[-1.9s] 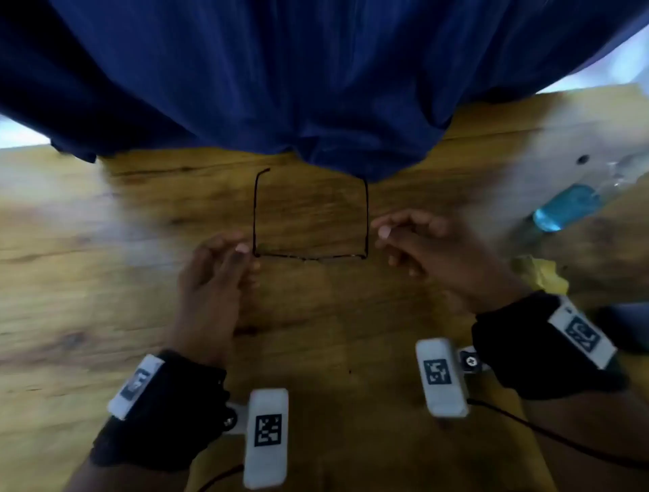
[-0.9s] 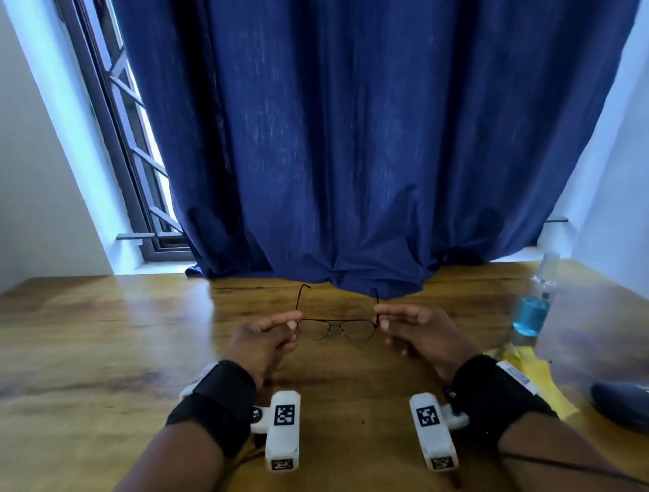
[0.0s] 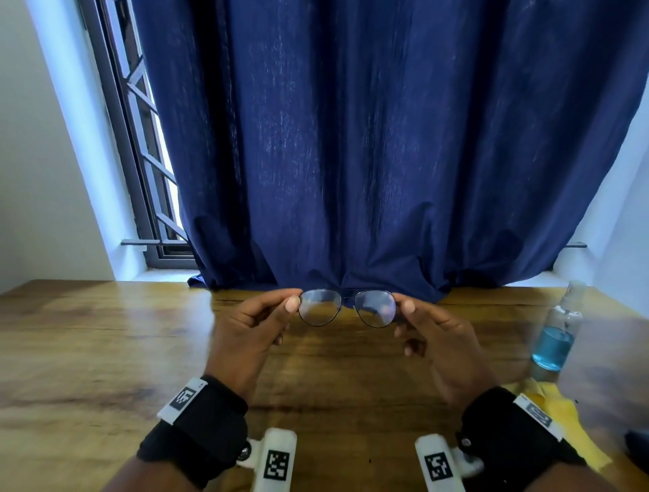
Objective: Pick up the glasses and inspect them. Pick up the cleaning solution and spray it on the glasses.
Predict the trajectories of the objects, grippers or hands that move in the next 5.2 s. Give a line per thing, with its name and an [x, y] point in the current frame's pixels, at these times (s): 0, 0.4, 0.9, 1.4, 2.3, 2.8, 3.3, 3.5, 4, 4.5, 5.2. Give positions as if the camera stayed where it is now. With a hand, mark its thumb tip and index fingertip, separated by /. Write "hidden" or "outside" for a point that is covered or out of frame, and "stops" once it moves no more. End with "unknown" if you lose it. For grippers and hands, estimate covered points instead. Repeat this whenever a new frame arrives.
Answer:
thin-framed glasses: [347, 306] [343, 313] [343, 299] [346, 316] [373, 334] [353, 366] [369, 382] stops
spray bottle of blue cleaner: [558, 334] [558, 334] [558, 334] [558, 334] [558, 334] [558, 334] [558, 334] [558, 334] [541, 317] [358, 357] [367, 363]
small clear bottle cap: [574, 294] [574, 294] [574, 294] [574, 294] [574, 294] [574, 294] [574, 294] [567, 289] [551, 276] [327, 296] hidden
left hand: [290, 305]/[297, 292] [294, 312]/[285, 295] [296, 315]/[292, 301] [297, 311]/[290, 298] [374, 330]/[370, 330] [352, 365]/[350, 366] [387, 345]/[395, 337] [385, 338]/[397, 333] [347, 317]/[361, 310] [309, 284]/[334, 273] [225, 304]/[221, 297]
right hand: [412, 308]/[394, 298] [402, 315]/[408, 282] [405, 314]/[400, 299] [412, 308]/[404, 295] [410, 305]/[406, 296] [417, 317]/[413, 299] [473, 315]/[462, 294] [559, 316]/[571, 292] [521, 311]/[536, 315] [345, 317]/[327, 344] [360, 328]/[332, 356]

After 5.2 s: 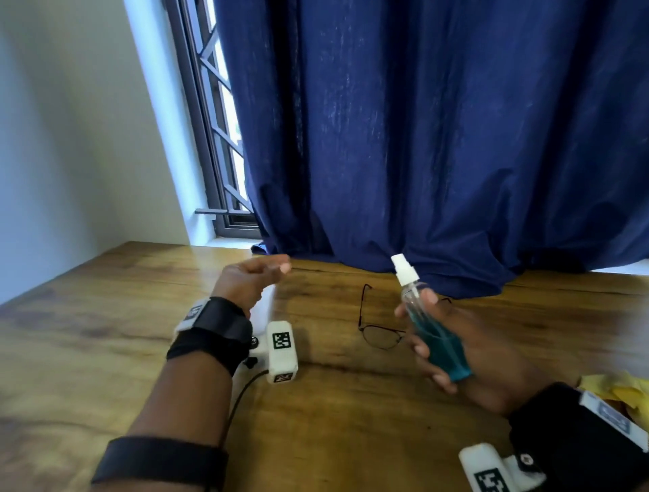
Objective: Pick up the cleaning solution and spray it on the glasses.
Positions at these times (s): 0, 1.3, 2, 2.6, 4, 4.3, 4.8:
thin-framed glasses: [396, 334] [434, 347] [397, 252] [424, 261] [397, 225] [380, 247] [391, 258]
spray bottle of blue cleaner: [433, 327] [498, 299] [512, 304] [505, 283] [522, 283] [508, 299] [493, 295]
left hand: [289, 264]/[286, 257] [433, 345]/[418, 334] [385, 249]/[385, 254] [417, 259]/[414, 271] [380, 246]/[377, 239] [356, 250]/[360, 252] [368, 256]/[371, 261]
right hand: [428, 290]/[395, 317] [501, 265]/[462, 255] [509, 260]/[481, 223] [469, 264]/[487, 201] [494, 258]/[523, 194] [477, 286]/[481, 218] [450, 295]/[448, 235]

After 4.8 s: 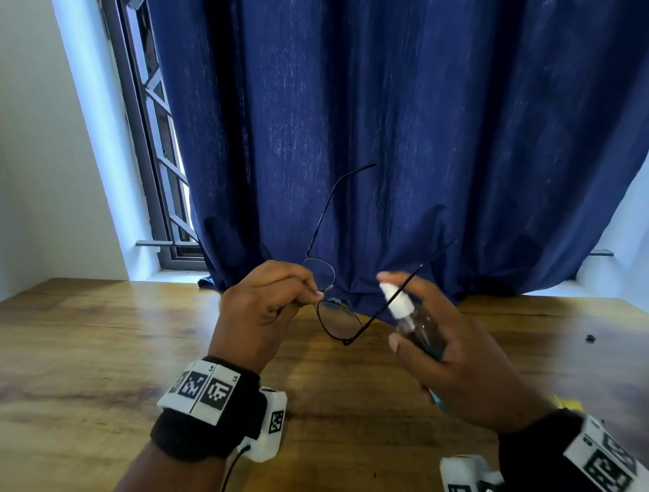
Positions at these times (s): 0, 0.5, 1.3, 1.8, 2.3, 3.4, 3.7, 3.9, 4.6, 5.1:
thin-framed glasses: [330, 298] [361, 320] [349, 368] [347, 374] stops
spray bottle of blue cleaner: [422, 337] [443, 326] [491, 326] [455, 329] [391, 374] [407, 399] [421, 392] [423, 379] [504, 336] [499, 330]
small clear bottle cap: [218, 346] [218, 346] hidden hidden hidden [362, 316] [372, 316] [382, 311] [503, 291] [497, 291]
left hand: [310, 296]/[312, 301] [337, 312]/[341, 322] [355, 361]/[355, 357] [320, 324]/[318, 324] [236, 342]/[227, 336] [355, 315]/[369, 301] [361, 316]/[378, 301] [363, 315]/[372, 289] [355, 311]/[363, 296] [360, 360]/[354, 340]
right hand: [387, 335]/[380, 276] [405, 314]/[407, 267] [461, 292]/[486, 249] [438, 296]/[458, 250] [385, 331]/[387, 274] [361, 363]/[365, 293] [368, 353]/[371, 288] [373, 337]/[367, 304] [474, 322]/[493, 300] [490, 294]/[542, 278]

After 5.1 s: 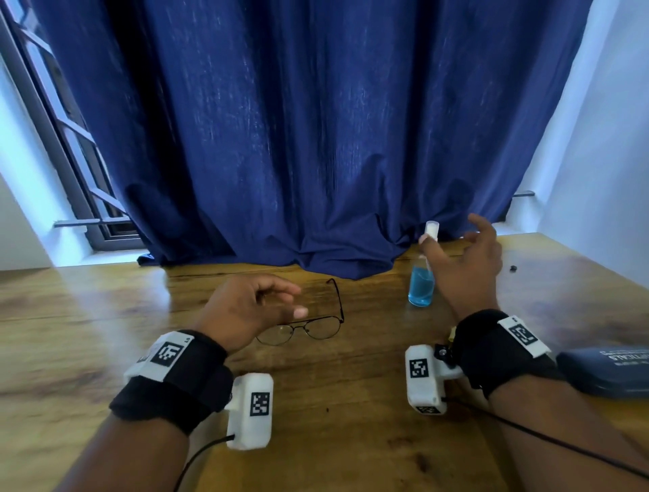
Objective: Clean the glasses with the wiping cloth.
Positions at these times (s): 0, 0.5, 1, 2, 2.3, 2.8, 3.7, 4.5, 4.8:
thin-framed glasses: [299, 328] [293, 292] [290, 273] [319, 275] [328, 278] [330, 279] [330, 279] [330, 282] [332, 284]
yellow wiping cloth: [468, 330] [468, 330] [400, 322] [340, 252] [366, 260] [329, 268] [298, 259] [312, 249] [326, 250]
left hand: [307, 312]/[301, 294] [295, 282]/[294, 289] [282, 259]/[286, 270] [309, 273]/[316, 274] [319, 277]/[322, 278] [320, 274]/[326, 277] [317, 273]/[330, 271] [318, 272]/[331, 272] [321, 276]/[334, 276]
right hand: [425, 236]/[470, 217] [444, 260]/[444, 266] [392, 314]/[392, 305] [384, 243]/[375, 230] [375, 239]/[377, 227] [347, 272]/[341, 256] [341, 280]/[328, 258] [356, 267]/[334, 239] [358, 265]/[334, 236]

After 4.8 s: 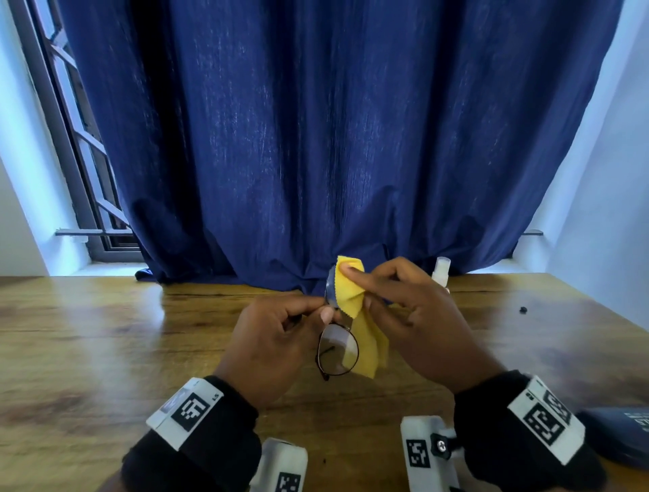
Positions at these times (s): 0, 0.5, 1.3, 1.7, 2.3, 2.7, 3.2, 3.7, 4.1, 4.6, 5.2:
thin-framed glasses: [339, 320] [333, 317] [338, 315] [342, 321] [346, 331] [340, 326] [340, 324] [337, 330] [342, 321] [342, 315] [341, 308]
yellow wiping cloth: [361, 313] [369, 320] [371, 305] [374, 329] [378, 325] [368, 326] [363, 316] [364, 323] [365, 320] [370, 318] [352, 293]
left hand: [328, 310]/[341, 311] [323, 306]/[336, 309] [328, 309]/[341, 310] [335, 315]/[345, 318] [344, 323]/[349, 332] [336, 317]/[346, 322] [337, 318]/[346, 326] [339, 322]/[346, 330] [334, 316]/[344, 323] [332, 307]/[345, 304] [327, 301]/[341, 305]
right hand: [367, 300]/[344, 269] [375, 300]/[345, 275] [378, 283]/[368, 236] [368, 287]/[360, 267] [370, 289]/[366, 276] [360, 297]/[349, 274] [365, 295]/[345, 272] [355, 304]/[339, 280] [362, 304]/[347, 287] [372, 289]/[348, 259] [377, 297]/[340, 258]

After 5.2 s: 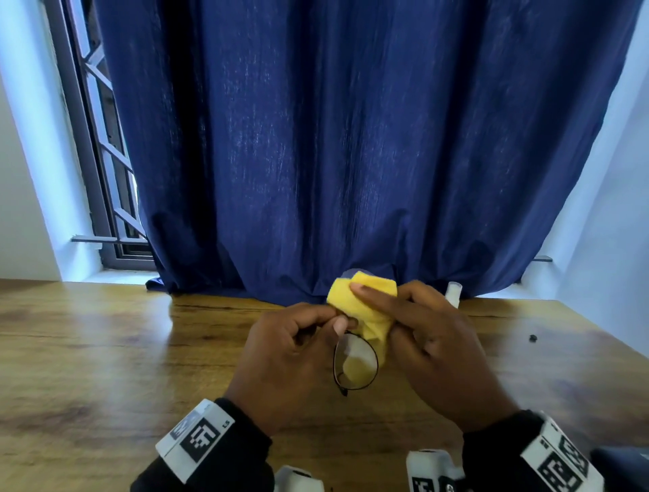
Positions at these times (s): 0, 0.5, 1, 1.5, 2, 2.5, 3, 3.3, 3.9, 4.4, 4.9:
thin-framed glasses: [356, 330] [359, 338] [348, 329] [351, 331] [356, 334] [356, 342] [358, 338] [355, 338] [357, 345] [353, 344] [343, 319]
yellow wiping cloth: [367, 315] [363, 311] [367, 327] [357, 325] [371, 326] [363, 322] [371, 326] [375, 335] [382, 338] [390, 347] [406, 329]
left hand: [342, 322]/[355, 327] [346, 324]/[358, 335] [333, 317]/[349, 317] [336, 321]/[350, 321] [345, 325]/[358, 323] [347, 328]/[362, 328] [350, 327]/[362, 331] [350, 328]/[363, 327] [353, 338]/[366, 344] [350, 336]/[364, 340] [330, 315]/[341, 311]
right hand: [391, 320]/[356, 280] [382, 327]/[344, 283] [392, 321]/[357, 277] [380, 331]/[345, 292] [398, 319]/[361, 280] [377, 318]/[352, 293] [377, 311]/[364, 280] [378, 307]/[373, 291] [380, 315]/[383, 311] [390, 306]/[408, 312] [411, 289]/[422, 303]

